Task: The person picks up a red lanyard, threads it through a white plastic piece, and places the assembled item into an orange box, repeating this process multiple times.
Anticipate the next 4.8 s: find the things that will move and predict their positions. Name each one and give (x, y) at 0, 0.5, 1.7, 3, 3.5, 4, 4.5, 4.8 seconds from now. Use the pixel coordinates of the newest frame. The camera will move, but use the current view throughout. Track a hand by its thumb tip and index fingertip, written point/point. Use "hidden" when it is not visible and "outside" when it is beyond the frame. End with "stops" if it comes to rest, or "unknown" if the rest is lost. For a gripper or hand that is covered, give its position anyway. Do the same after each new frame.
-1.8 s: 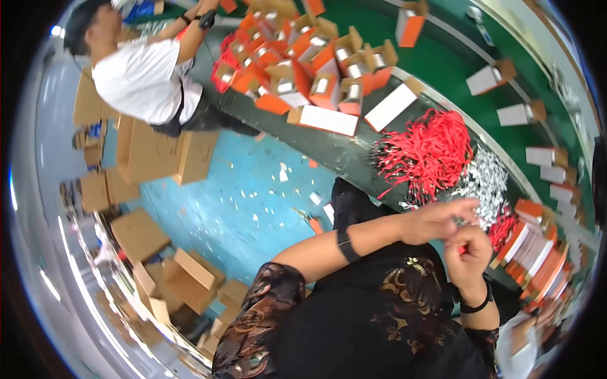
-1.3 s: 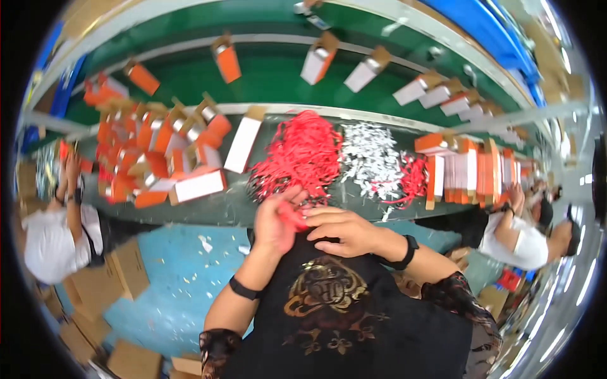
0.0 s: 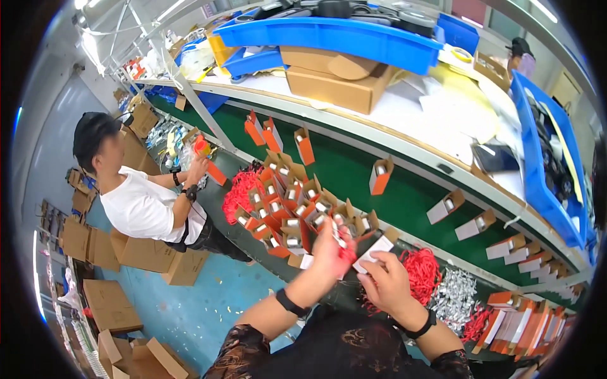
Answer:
red lanyard: hidden hidden hidden hidden (413, 285) (455, 305) (460, 301) (418, 318)
left hand: (324, 220)/(337, 221) (265, 112)/(272, 107) (218, 207)/(223, 209) (330, 304)/(332, 308) (351, 281)/(352, 284) (439, 301)/(448, 298) (477, 274)/(477, 284) (406, 285)/(406, 294)
right hand: (363, 270)/(368, 261) (393, 284)/(396, 276) (377, 305)/(379, 300) (386, 271)/(391, 272) (414, 285)/(417, 289) (482, 307)/(478, 293) (432, 336)/(426, 316) (436, 338)/(436, 341)

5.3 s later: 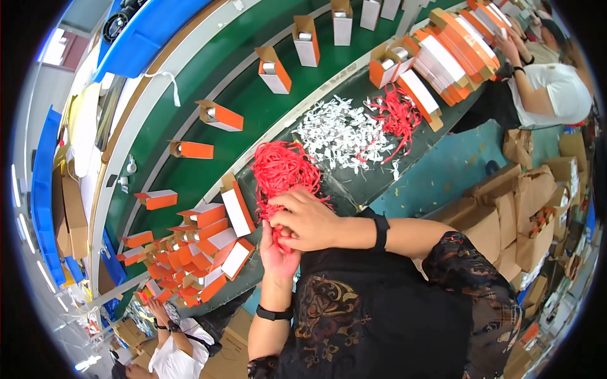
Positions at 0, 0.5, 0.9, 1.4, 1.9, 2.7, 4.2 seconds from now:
red lanyard: (281, 237) (272, 274) (268, 252) (200, 261) (129, 225) hidden hidden
small white plastic piece: hidden hidden (297, 161) (201, 260) (126, 228) hidden hidden
left hand: (264, 223)/(274, 217) (248, 249)/(262, 253) (240, 235)/(254, 246) (180, 264)/(188, 260) (118, 232)/(117, 226) (111, 242)/(111, 227) (172, 265)/(186, 250)
right hand: (285, 237)/(278, 220) (328, 157)/(335, 153) (297, 171)/(295, 160) (224, 269)/(215, 262) (275, 224)/(272, 215) (297, 198)/(297, 190) (239, 269)/(227, 252)

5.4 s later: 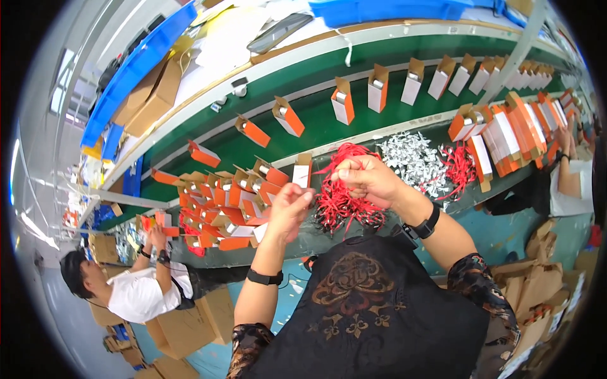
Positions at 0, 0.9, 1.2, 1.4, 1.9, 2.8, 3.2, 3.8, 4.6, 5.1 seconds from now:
red lanyard: (323, 182) (337, 209) (347, 197) (332, 192) (316, 183) (312, 223) (331, 209) (325, 199) (272, 183) hidden
small white plastic piece: hidden hidden hidden hidden hidden (409, 187) (398, 159) (335, 200) (260, 172) hidden
left hand: (309, 194)/(302, 194) (328, 195)/(328, 199) (330, 200)/(333, 199) (311, 195)/(317, 194) (317, 192)/(331, 183) (313, 216)/(312, 215) (334, 202)/(338, 198) (320, 190)/(325, 186) (248, 176)/(253, 169) (195, 139)/(199, 134)
right hand: (341, 172)/(336, 177) (336, 206)/(327, 208) (349, 192)/(342, 195) (343, 191)/(339, 187) (318, 189)/(311, 180) (408, 184)/(410, 178) (404, 165)/(404, 159) (340, 198)/(336, 198) (275, 199)/(265, 195) (336, 183)/(335, 180)

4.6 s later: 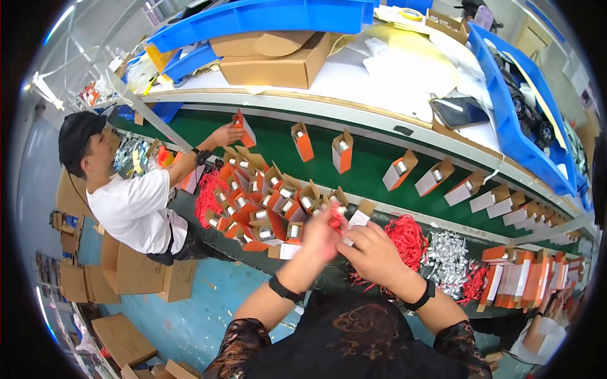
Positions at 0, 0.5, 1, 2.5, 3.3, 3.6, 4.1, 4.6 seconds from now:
red lanyard: (335, 218) hidden hidden (260, 122) stops
red lanyard: hidden hidden hidden (373, 256) (419, 250) (411, 235) (440, 279) (415, 281)
left hand: (326, 205)/(335, 203) (274, 117)/(280, 114) (277, 121)/(286, 120) (287, 285)/(298, 277) (415, 245)/(414, 246) (355, 198)/(362, 202) (430, 306)/(439, 284) (386, 275)/(380, 280)
right hand: (353, 254)/(346, 246) (394, 256)/(394, 252) (402, 253)/(403, 250) (374, 254)/(376, 255) (430, 254)/(427, 257) (454, 265)/(445, 274) (475, 271)/(458, 280) (437, 295)/(435, 299)

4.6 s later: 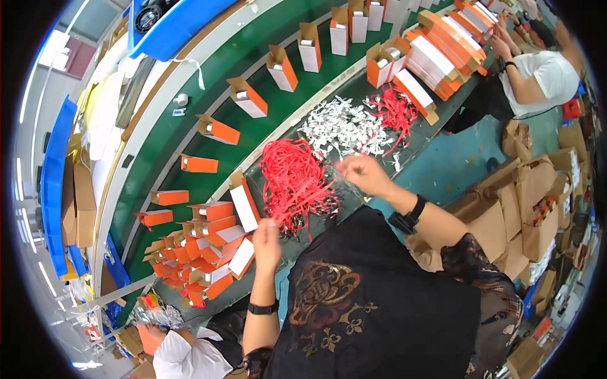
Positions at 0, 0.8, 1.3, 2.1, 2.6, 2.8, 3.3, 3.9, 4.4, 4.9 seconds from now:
red lanyard: (303, 194) (278, 239) (254, 236) (249, 259) (195, 251) (147, 238) hidden hidden hidden hidden
small white plastic piece: hidden (335, 162) (262, 256) (261, 272) (201, 251) (150, 236) hidden hidden hidden hidden
red lanyard: hidden hidden hidden hidden hidden hidden hidden hidden (287, 191) (225, 230)
left hand: (271, 222)/(277, 227) (268, 240)/(268, 245) (235, 227)/(245, 231) (244, 257)/(246, 252) (187, 249)/(186, 246) (140, 240)/(142, 240) (136, 236)/(134, 222) (122, 261)/(131, 252) (183, 295)/(184, 285) (232, 224)/(238, 217)
right hand: (343, 177)/(348, 180) (342, 165)/(341, 163) (266, 245)/(267, 246) (255, 262)/(257, 261) (221, 258)/(207, 258) (230, 230)/(219, 228) (277, 200)/(269, 194) (314, 185)/(316, 182) (283, 189)/(291, 189) (208, 229)/(222, 238)

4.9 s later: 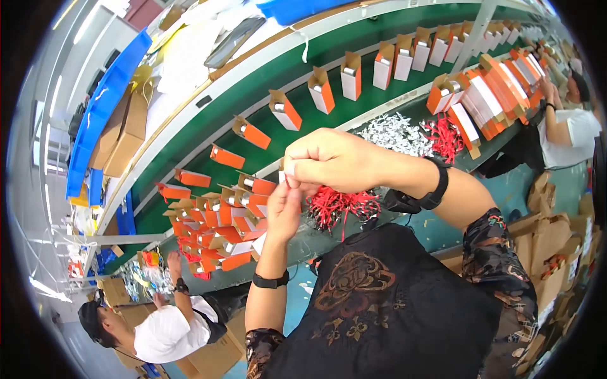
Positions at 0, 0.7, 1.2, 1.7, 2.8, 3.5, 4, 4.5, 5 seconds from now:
red lanyard: (296, 188) (271, 162) (253, 171) (262, 177) (294, 218) (298, 199) (273, 212) (259, 200) (213, 193)
small white plastic piece: hidden hidden hidden hidden (402, 170) (302, 185) (294, 208) (254, 198) hidden
left hand: (295, 189)/(302, 185) (214, 154)/(229, 148) (186, 163)/(196, 154) (241, 189)/(251, 172) (278, 209)/(287, 222) (280, 192)/(272, 185) (271, 207)/(259, 204) (264, 208)/(268, 199) (217, 191)/(219, 182)
right hand: (296, 173)/(303, 187) (303, 193)/(292, 173) (309, 197)/(301, 188) (288, 203)/(282, 196) (401, 183)/(400, 173) (305, 191)/(308, 188) (293, 219)/(294, 212) (258, 201)/(250, 191) (222, 195)/(211, 185)

